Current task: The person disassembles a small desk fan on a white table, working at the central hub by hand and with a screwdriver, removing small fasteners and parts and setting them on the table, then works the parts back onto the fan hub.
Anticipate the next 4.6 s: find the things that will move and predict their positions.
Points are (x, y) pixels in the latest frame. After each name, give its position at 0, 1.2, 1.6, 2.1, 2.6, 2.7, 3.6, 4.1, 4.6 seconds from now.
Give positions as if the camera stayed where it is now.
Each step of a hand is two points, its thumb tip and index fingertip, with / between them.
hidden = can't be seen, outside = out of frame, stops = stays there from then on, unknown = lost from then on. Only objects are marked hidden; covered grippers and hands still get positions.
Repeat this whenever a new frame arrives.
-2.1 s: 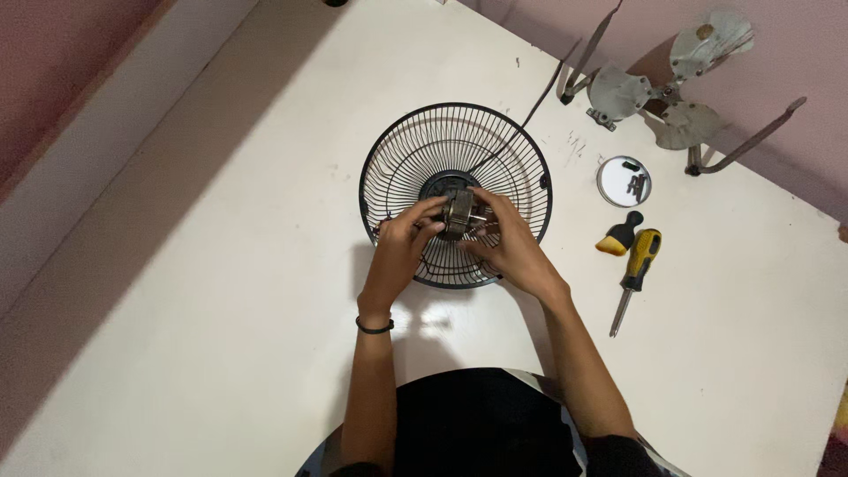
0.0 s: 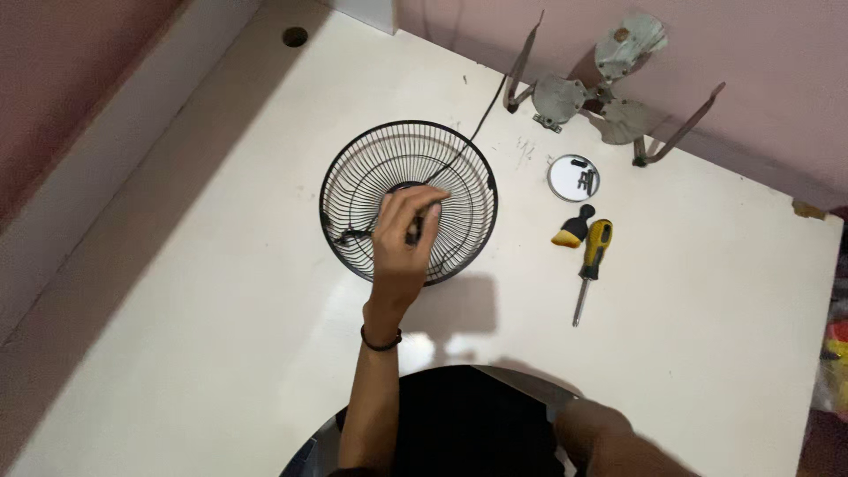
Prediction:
small metal bearing bracket: (547, 123) (547, 123) (545, 132) (523, 152) (521, 173) (518, 175) (536, 172) (566, 161) (579, 161)
left hand: (437, 211)/(446, 198) (527, 198)/(533, 182) (518, 175)/(519, 154) (500, 201)/(493, 183) (493, 218)/(486, 196) (491, 220)/(486, 198) (503, 221)/(508, 209) (525, 206)/(533, 193) (554, 200)/(553, 181)
right hand: outside (546, 185)/(542, 180) (549, 194)/(542, 189) (538, 214)/(533, 212) (534, 222)/(526, 220) (533, 222)/(525, 222) (536, 214)/(528, 215) (550, 190)/(545, 185) (563, 198)/(567, 175)

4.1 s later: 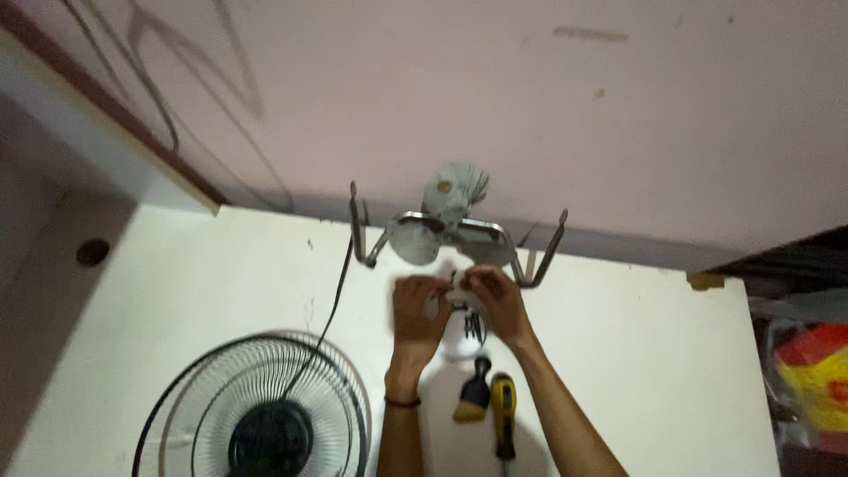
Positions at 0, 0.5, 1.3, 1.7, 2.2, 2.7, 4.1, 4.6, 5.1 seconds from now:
fan motor with shaft: outside outside outside outside outside outside outside outside (283, 448)
small metal bearing bracket: (453, 285) (468, 280) (463, 329) (450, 346) (446, 362) (412, 370) (393, 375) (395, 362) (394, 354)
left hand: (445, 298)/(449, 284) (469, 293)/(462, 274) (462, 334)/(449, 307) (453, 356)/(436, 323) (437, 382)/(433, 356) (417, 407)/(401, 372) (391, 434)/(361, 378) (373, 420)/(351, 376) (314, 401)/(309, 371)
right hand: (466, 273)/(460, 267) (479, 284)/(475, 260) (476, 335)/(475, 316) (458, 359)/(460, 332) (457, 364)/(453, 342) (433, 368)/(427, 356) (408, 382)/(397, 362) (409, 373)/(403, 352) (401, 364)/(400, 345)

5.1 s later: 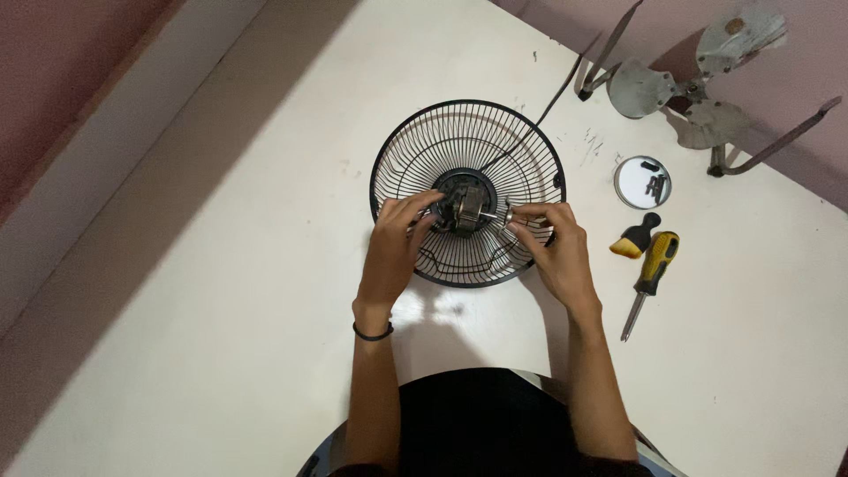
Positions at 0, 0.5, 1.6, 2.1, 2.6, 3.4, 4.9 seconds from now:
small metal bearing bracket: (509, 216) (498, 217) (489, 215) (485, 215) (482, 213) stops
right hand: (510, 227)/(515, 211) (503, 230)/(509, 212) (496, 229)/(500, 212) (489, 229)/(493, 212) (489, 223)/(491, 207) (489, 226)/(490, 209) (490, 228)/(494, 202)

